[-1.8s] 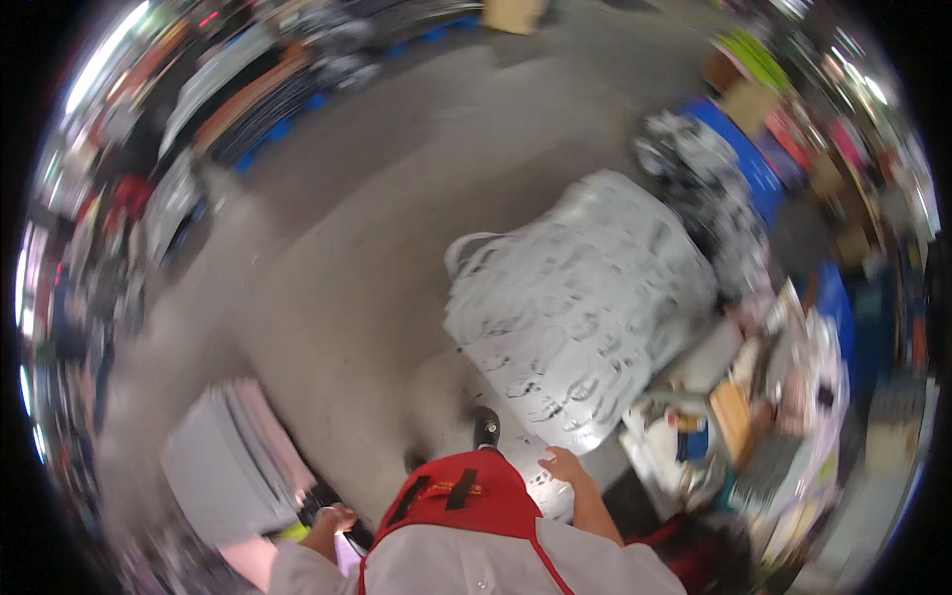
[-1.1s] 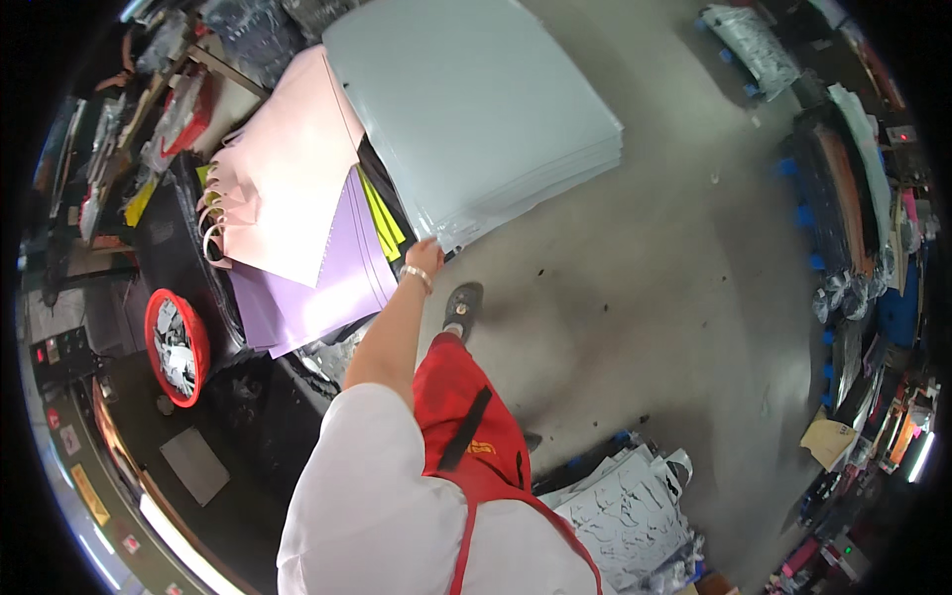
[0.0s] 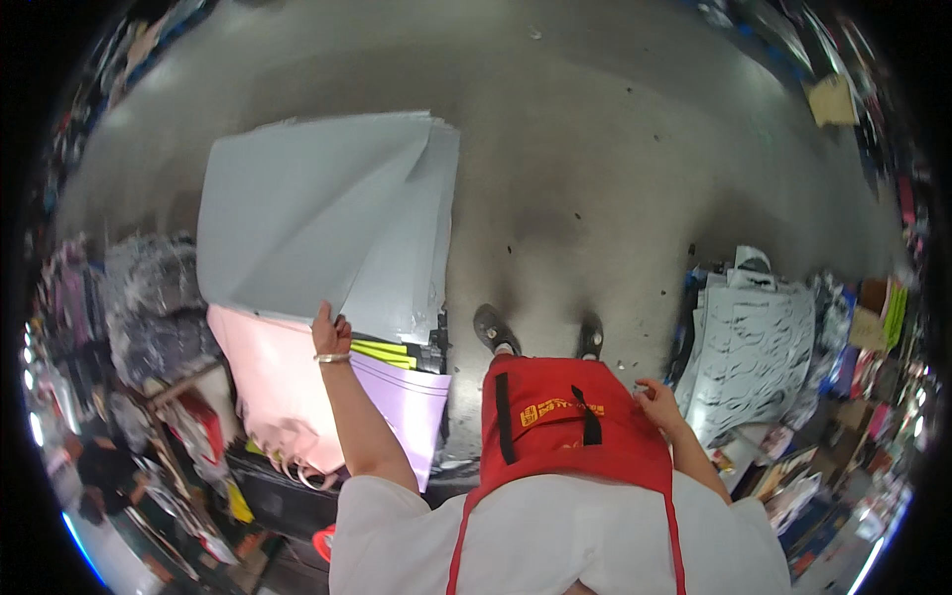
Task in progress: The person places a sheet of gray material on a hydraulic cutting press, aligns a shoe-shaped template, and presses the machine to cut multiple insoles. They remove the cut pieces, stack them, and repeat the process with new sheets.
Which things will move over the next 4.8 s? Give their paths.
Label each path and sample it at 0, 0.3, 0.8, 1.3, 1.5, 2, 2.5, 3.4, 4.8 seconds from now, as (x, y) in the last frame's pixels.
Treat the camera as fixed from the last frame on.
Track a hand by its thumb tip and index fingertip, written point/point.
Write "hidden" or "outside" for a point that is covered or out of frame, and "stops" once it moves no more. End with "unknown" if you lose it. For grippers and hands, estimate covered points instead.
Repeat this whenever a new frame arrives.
large gray material sheet: (315, 216) (298, 213) (470, 380) (618, 573) outside outside outside outside outside
left hand: (324, 300)/(329, 306) (312, 319)/(309, 316) outside outside outside outside outside outside outside
right hand: (635, 395)/(634, 385) (643, 357)/(639, 352) (651, 215)/(641, 212) outside outside outside outside outside outside

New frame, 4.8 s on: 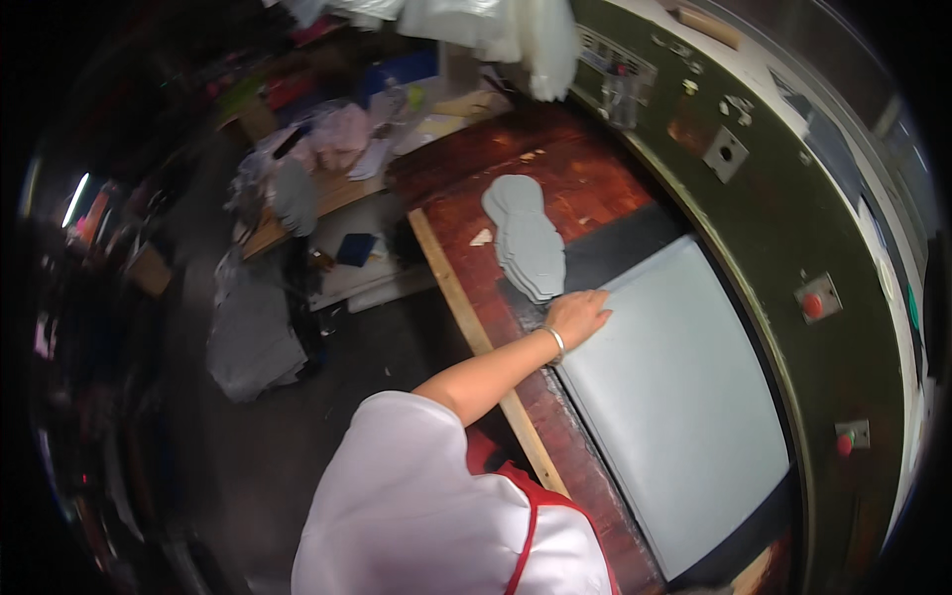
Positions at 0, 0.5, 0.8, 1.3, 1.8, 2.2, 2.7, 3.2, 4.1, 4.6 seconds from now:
large gray material sheet: (677, 402) (676, 402) (672, 412) (720, 373) stops
shoe-shaped cutting die: hidden (675, 330) (654, 298) (719, 270) (719, 270) (719, 270) (682, 286) (708, 342) (723, 319) (723, 319)
red wooden sliding press table: (595, 402) (595, 402) (595, 402) (632, 364) (659, 355) (640, 367) (593, 385) (592, 391) (655, 388) (683, 400)
left hand: (607, 314)/(603, 296) (584, 325)/(595, 301) (589, 327)/(601, 304) (615, 301)/(617, 290) (659, 272)/(655, 271) (630, 295)/(626, 294) (552, 350)/(547, 348) (565, 344)/(562, 342) (642, 261)/(638, 261) (645, 285)/(641, 276)
right hand: (666, 594)/outside (623, 393)/(682, 375) (590, 350)/(647, 332) (844, 435)/(849, 476) (785, 426)/(805, 455) (712, 431)/(711, 431) (627, 340)/(683, 321) (665, 384)/(727, 373) (771, 527)/(776, 547) outside

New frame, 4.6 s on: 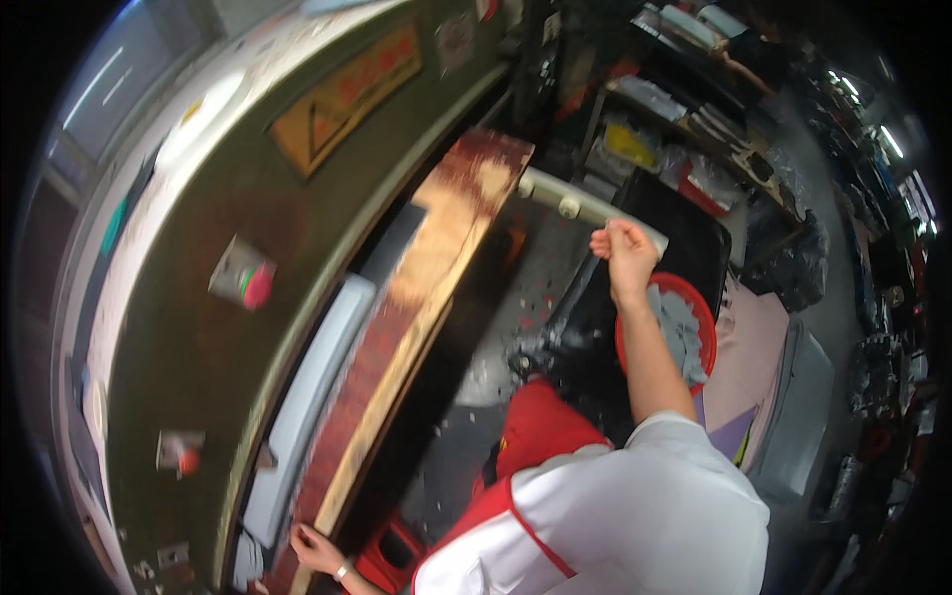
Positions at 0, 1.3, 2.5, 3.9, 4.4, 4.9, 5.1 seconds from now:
red wooden sliding press table: (364, 379) (412, 320) (373, 398) (414, 439) (379, 355) (360, 322) (363, 340)
left hand: (300, 525)/(295, 526) (310, 487)/(315, 502) (381, 541)/(370, 533) (333, 544)/(330, 540) (259, 493)/(262, 495) (264, 489)/(267, 492) (287, 508)/(289, 510)
right hand: (612, 218)/(605, 218) (549, 34)/(552, 36) (416, 372)/(419, 354) (285, 376)/(266, 306) (238, 280)/(270, 212) (331, 385)/(330, 378) (330, 381)/(328, 371)

